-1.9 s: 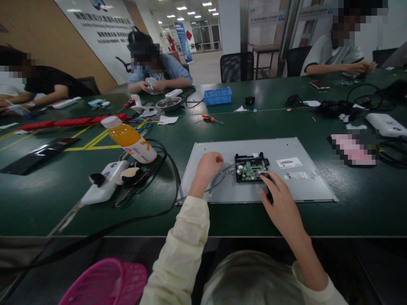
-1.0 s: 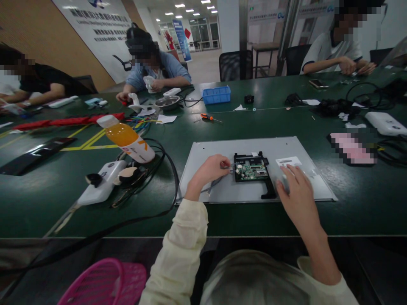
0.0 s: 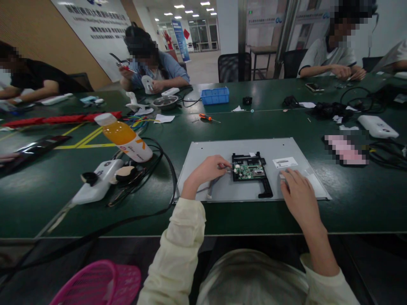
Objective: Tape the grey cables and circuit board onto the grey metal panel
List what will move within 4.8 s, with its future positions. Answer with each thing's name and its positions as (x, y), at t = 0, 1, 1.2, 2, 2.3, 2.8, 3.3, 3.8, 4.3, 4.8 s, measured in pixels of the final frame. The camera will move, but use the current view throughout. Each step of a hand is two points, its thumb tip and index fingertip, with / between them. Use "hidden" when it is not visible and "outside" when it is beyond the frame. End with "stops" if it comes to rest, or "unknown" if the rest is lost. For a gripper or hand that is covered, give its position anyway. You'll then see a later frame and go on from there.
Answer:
small white tape piece: hidden (225, 173) (225, 172) (224, 168) (223, 167) (223, 165) (225, 160) (217, 159) (228, 161) (227, 159)
left hand: (225, 171)/(232, 168) (219, 174)/(227, 170) (220, 173)/(225, 172) (218, 159)/(217, 166) (218, 159)/(219, 160) (222, 165)/(227, 164) (221, 158)/(224, 159) (216, 163)/(220, 157) (225, 159)/(229, 159) (229, 161)/(230, 159)

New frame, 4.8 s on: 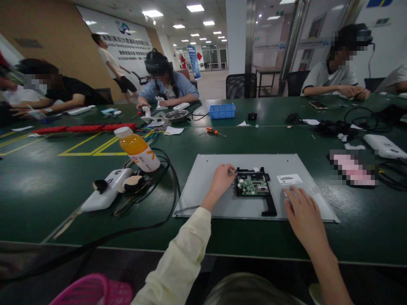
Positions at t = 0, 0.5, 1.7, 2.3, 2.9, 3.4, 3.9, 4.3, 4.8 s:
long translucent tape strip: hidden hidden (292, 191) (280, 201) (269, 201) (265, 201) stops
left hand: (234, 174)/(236, 172) (233, 173)/(234, 173) (229, 165)/(233, 165) (275, 218)/(277, 200) (283, 227)/(283, 206) (271, 227)/(278, 203) (270, 227)/(275, 202) stops
right hand: (286, 203)/(284, 193) (285, 202)/(283, 189) (307, 189)/(303, 184) (284, 196)/(280, 194) (284, 203)/(279, 195) (279, 219)/(271, 201) stops

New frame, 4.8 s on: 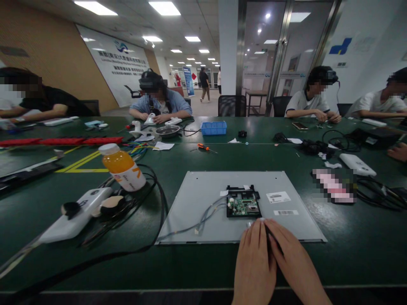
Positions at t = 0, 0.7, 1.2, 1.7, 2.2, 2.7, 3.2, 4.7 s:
long translucent tape strip: (259, 221) (258, 222) (262, 222) (265, 220) (280, 211) (289, 207) stops
left hand: (263, 253)/(268, 224) (260, 252)/(266, 225) (261, 251)/(265, 224) (260, 251)/(265, 225) (262, 249)/(265, 223) (266, 248)/(268, 223) (270, 248)/(271, 225) (272, 249)/(273, 226)
right hand: (272, 243)/(263, 225) (271, 241)/(263, 224) (271, 239)/(266, 221) (276, 234)/(269, 222) (293, 221)/(288, 211) (292, 219)/(292, 205) (280, 223)/(279, 208) (255, 183)/(251, 184)

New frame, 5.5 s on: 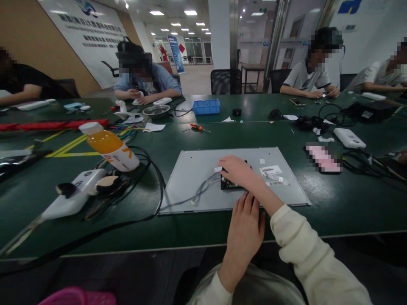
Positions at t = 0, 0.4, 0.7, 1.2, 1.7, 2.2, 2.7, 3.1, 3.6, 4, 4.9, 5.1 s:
small white tape piece: (218, 169) (216, 170) (216, 170) (217, 170) (217, 167) (259, 156) (270, 162) (265, 163) (265, 163) (269, 161) hidden hidden
right hand: (222, 171)/(219, 168) (219, 166)/(218, 169) (219, 165)/(217, 168) (216, 170)/(219, 166) (216, 170)/(214, 169) (257, 157)/(255, 155) (271, 162)/(268, 160) (266, 168)/(264, 161) (264, 168)/(264, 162) (269, 163)/(268, 159) (267, 159)/(262, 153) (267, 160)/(262, 154)

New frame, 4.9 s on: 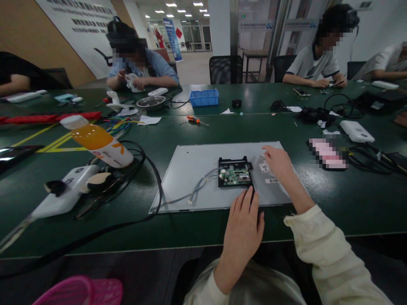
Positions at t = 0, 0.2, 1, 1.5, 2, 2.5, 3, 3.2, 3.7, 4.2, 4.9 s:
small white tape piece: hidden hidden (262, 158) (261, 158) (224, 159) (218, 164) stops
small white tape piece: (261, 162) (261, 162) (261, 162) (261, 162) (261, 162) (261, 162) (261, 162) (261, 162) (261, 162) (272, 168) (241, 158)
right hand: (267, 154)/(262, 149) (267, 155)/(262, 149) (261, 158)/(260, 153) (263, 156)/(261, 156) (227, 157)/(225, 156) (219, 166)/(218, 162) (221, 162)/(222, 152) (238, 157)/(236, 150) (272, 166)/(269, 162) (271, 168)/(267, 167) (243, 158)/(242, 159)

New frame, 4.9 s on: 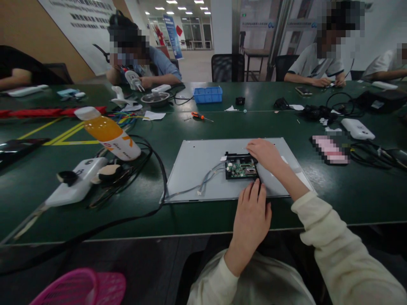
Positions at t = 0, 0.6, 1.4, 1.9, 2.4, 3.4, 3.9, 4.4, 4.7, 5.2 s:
long translucent tape strip: (294, 170) (294, 170) (294, 170) (294, 170) (281, 168) (260, 181) (258, 182) stops
left hand: (268, 204)/(267, 187) (268, 204)/(266, 186) (265, 206)/(263, 185) (269, 211)/(270, 194) (262, 206)/(268, 194) (260, 205)/(261, 183) (267, 204)/(263, 182) (262, 206)/(264, 182) stops
right hand: (249, 151)/(247, 153) (245, 155)/(243, 157) (256, 149)/(252, 147) (264, 143)/(260, 142) (292, 163)/(293, 158) (264, 177)/(261, 169) (269, 177)/(265, 167) (260, 203)/(259, 181) (262, 201)/(259, 182) (264, 200)/(258, 183)

